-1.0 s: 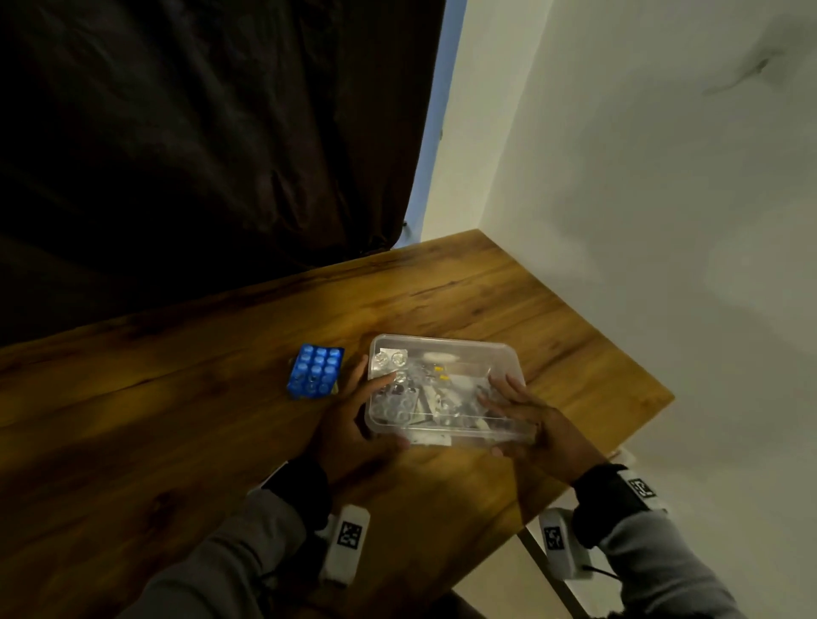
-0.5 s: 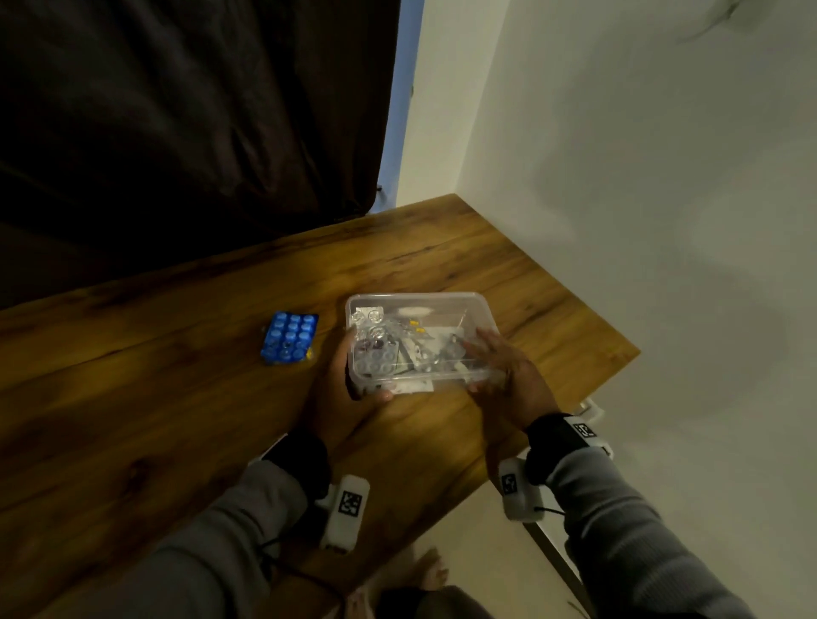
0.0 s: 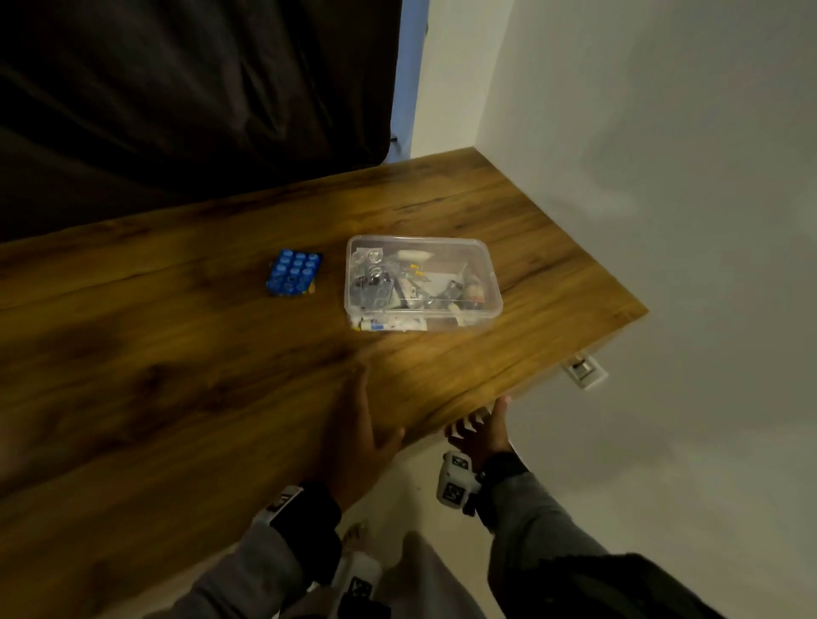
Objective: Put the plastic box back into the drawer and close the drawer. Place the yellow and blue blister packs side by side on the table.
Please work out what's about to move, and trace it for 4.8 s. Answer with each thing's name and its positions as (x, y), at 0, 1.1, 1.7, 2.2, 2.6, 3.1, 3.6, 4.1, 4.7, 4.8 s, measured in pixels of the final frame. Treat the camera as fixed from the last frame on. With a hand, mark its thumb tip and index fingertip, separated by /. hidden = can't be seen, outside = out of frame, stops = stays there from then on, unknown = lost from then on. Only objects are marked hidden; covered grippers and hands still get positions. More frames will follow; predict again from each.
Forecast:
clear plastic box: (421, 282) (421, 282) (509, 438) (552, 517) (538, 509) outside outside hidden hidden hidden
wooden drawer: (492, 402) (513, 491) (513, 491) (513, 491) (513, 491) (513, 491) (495, 448) hidden hidden hidden
blue blister pack: (294, 272) (294, 272) (294, 272) (294, 272) (294, 272) (294, 272) (294, 272) (294, 272) (307, 269) (335, 258)
yellow blister pack: hidden hidden (308, 290) (308, 290) (308, 290) (308, 290) (308, 290) (308, 290) (280, 278) (293, 279)
left hand: (408, 428)/(367, 364) (357, 294)/(337, 284) (467, 492)/(444, 483) (486, 547)/(465, 520) (456, 501)/(437, 501) (525, 608)/(506, 582) (473, 529)/(429, 446) (370, 395)/(358, 351) (289, 306)/(261, 243) (294, 303)/(266, 240)
right hand: (506, 388)/(475, 398) (508, 303)/(509, 298) (590, 394)/(569, 389) (585, 442)/(571, 439) (552, 437)/(548, 420) (586, 567)/(587, 539) (529, 470)/(516, 426) (415, 352)/(403, 351) (317, 263)/(326, 268) (348, 254)/(350, 258)

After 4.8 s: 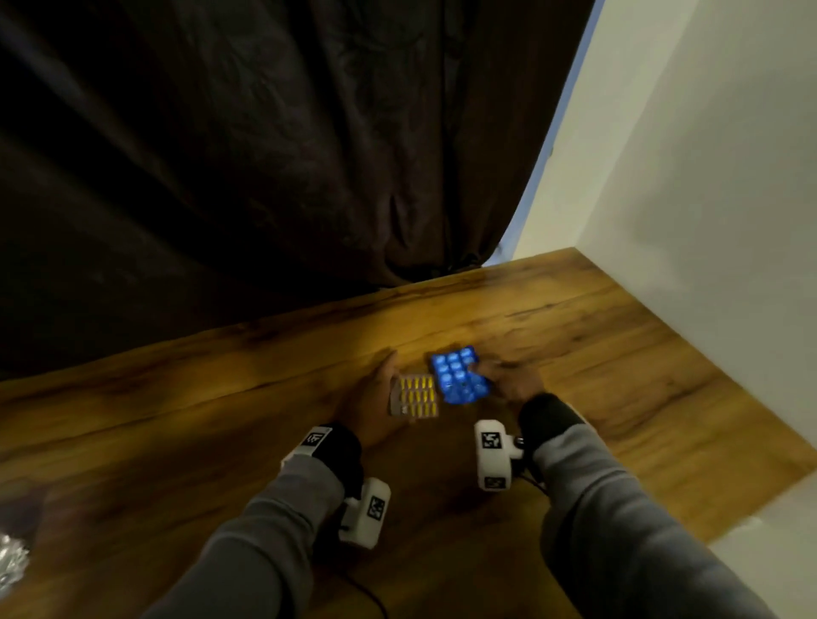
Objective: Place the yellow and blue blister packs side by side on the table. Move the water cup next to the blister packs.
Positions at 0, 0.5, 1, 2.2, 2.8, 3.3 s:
blue blister pack: (458, 375) (567, 362) (581, 350) hidden hidden (581, 360)
yellow blister pack: (415, 396) (491, 381) (555, 355) hidden hidden (544, 369)
clear glass cup: (8, 562) (8, 562) (8, 562) (8, 562) (84, 496) (370, 389)
left hand: (416, 425)/(389, 352) (500, 408)/(463, 328) (562, 376)/(520, 313) outside (28, 564)/(3, 534) (358, 414)/(342, 384)
right hand: (469, 370)/(470, 374) (571, 357)/(579, 358) (583, 345)/(590, 347) (18, 612)/(16, 528) (41, 570)/(59, 483) (355, 427)/(369, 373)

